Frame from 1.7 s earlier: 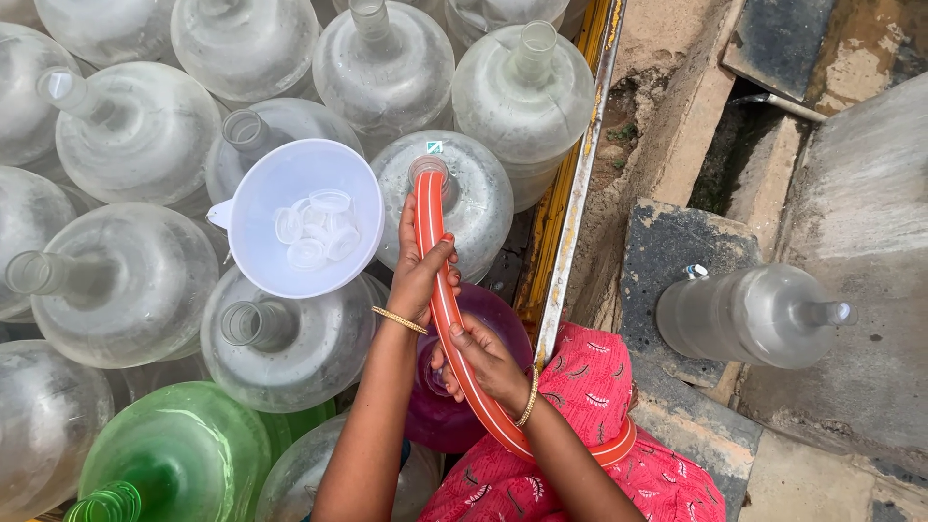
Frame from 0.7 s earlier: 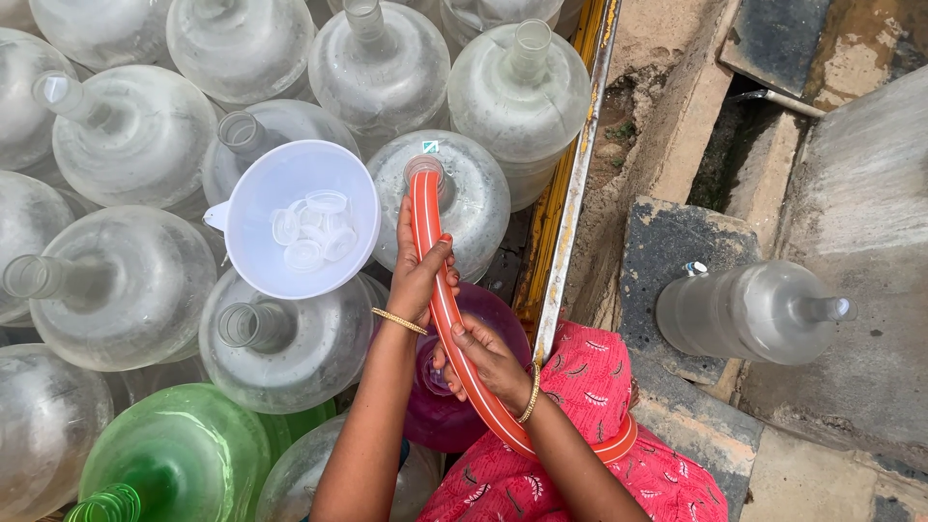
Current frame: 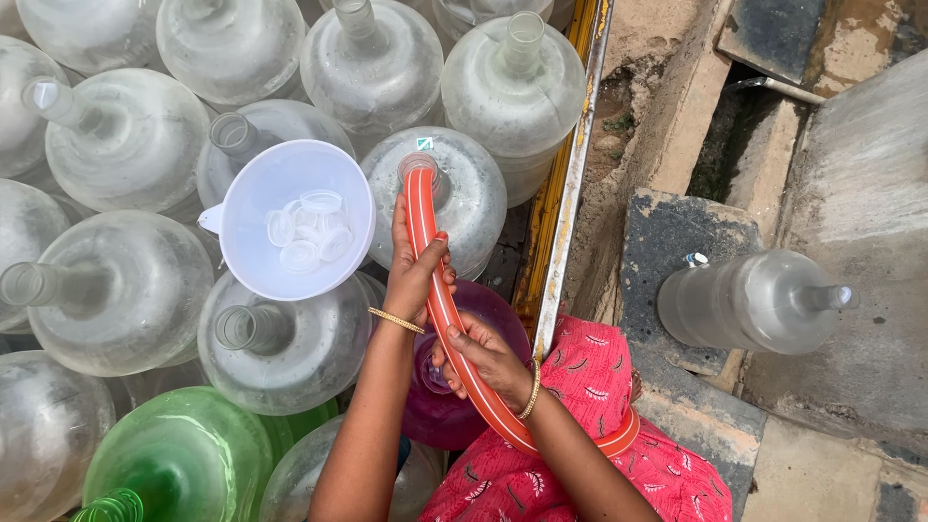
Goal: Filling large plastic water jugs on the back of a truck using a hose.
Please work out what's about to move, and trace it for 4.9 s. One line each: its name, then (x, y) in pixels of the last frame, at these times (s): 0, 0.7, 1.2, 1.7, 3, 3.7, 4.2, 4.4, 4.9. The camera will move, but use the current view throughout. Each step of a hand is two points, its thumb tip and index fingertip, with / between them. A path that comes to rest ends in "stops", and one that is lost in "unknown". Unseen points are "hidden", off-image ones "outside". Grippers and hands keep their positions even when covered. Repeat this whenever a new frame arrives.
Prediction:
left hand: (444, 243)/(396, 197) (446, 240)/(398, 197) (446, 240)/(398, 197) (449, 240)/(401, 195) (449, 236)/(413, 200) stops

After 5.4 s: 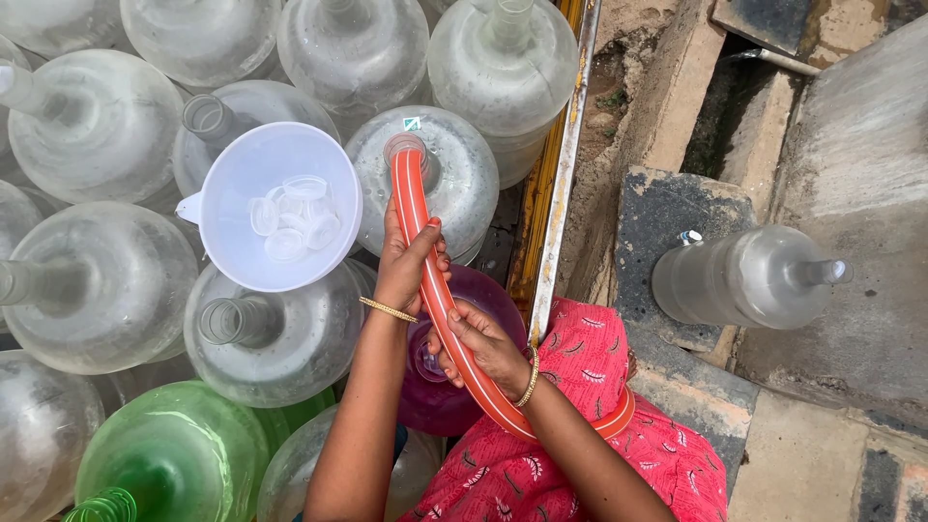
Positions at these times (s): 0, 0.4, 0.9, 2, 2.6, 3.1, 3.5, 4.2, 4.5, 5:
orange hose with white stripes: (455, 345) (455, 345) (450, 343) (437, 329) (437, 329) (436, 330) (431, 334) (429, 340) stops
left hand: (436, 226)/(397, 185) (435, 227)/(397, 186) (434, 225)/(397, 187) (418, 225)/(397, 190) (415, 226)/(399, 189) (415, 228)/(398, 191) (414, 238)/(390, 200) (410, 246)/(390, 207) (412, 250)/(392, 211) (413, 250)/(395, 213)
right hand: (454, 314)/(433, 314) (453, 313)/(431, 314) (450, 313)/(428, 314) (444, 315)/(430, 287) (443, 318)/(435, 288) (443, 319)/(434, 288) (437, 333)/(428, 299) (435, 345)/(426, 311) (435, 351)/(428, 311) (436, 354)/(429, 312)

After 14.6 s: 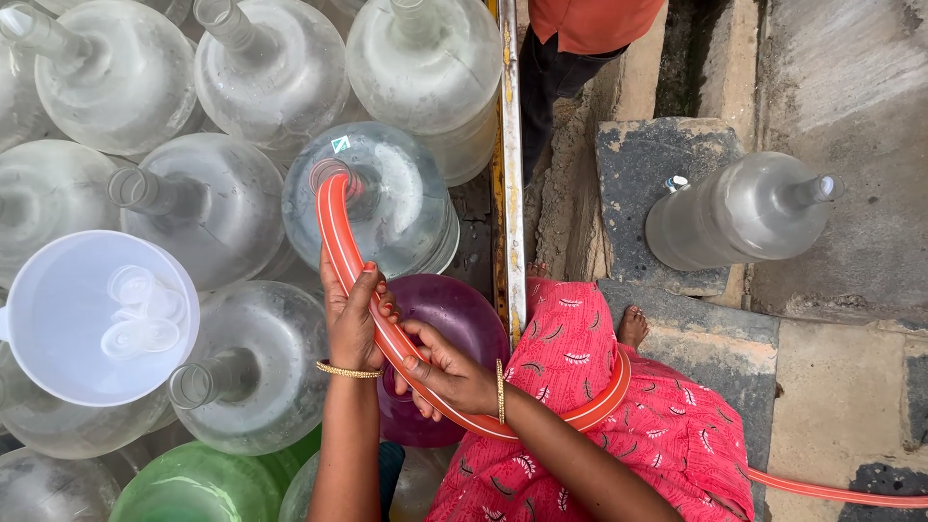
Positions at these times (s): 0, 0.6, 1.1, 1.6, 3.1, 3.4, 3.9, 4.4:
orange hose with white stripes: (403, 355) (410, 315) (468, 165) (471, 161) (485, 195) (505, 190) (477, 112) (468, 115)
left hand: (373, 271)/(329, 237) (385, 216)/(312, 162) (451, 4)/outside (438, 37)/(457, 39) (530, 236)/(545, 224) (455, 155)/(496, 131) (474, 156)/(509, 141) (468, 158)/(514, 151)
right hand: (410, 359)/(393, 329) (430, 333)/(406, 286) (471, 106)/(444, 90) (467, 115)/(469, 133) (401, 118)/(449, 69) (435, 110)/(452, 50) (451, 107)/(471, 43) (445, 115)/(462, 50)

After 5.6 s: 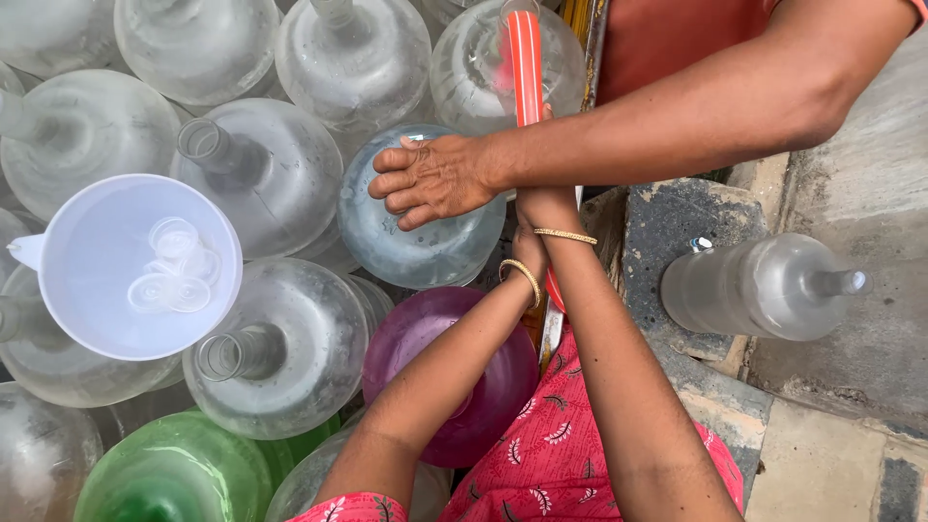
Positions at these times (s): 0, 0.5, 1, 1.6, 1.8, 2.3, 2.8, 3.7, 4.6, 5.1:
orange hose with white stripes: (531, 113) (531, 144) (526, 127) (530, 170) (529, 170) (532, 124) (532, 129) (537, 138) (547, 217) (539, 224)
left hand: (522, 207)/(548, 213) (515, 208)/(542, 220) (506, 208)/(529, 214) (511, 204)/(544, 203) (510, 211)/(530, 201) (562, 224)/(554, 212) (566, 237)/(559, 223) (553, 234)/(540, 232) (558, 245)/(542, 232) (533, 163)/(518, 128)
right hand: (519, 150)/(549, 105) (517, 162)/(562, 109) (515, 183)/(521, 172) (519, 175)/(558, 126) (519, 171)/(559, 122) (514, 114)/(543, 98) (515, 127)/(548, 109) (520, 126)/(546, 111) (570, 228)/(533, 242) (531, 244)/(541, 239)

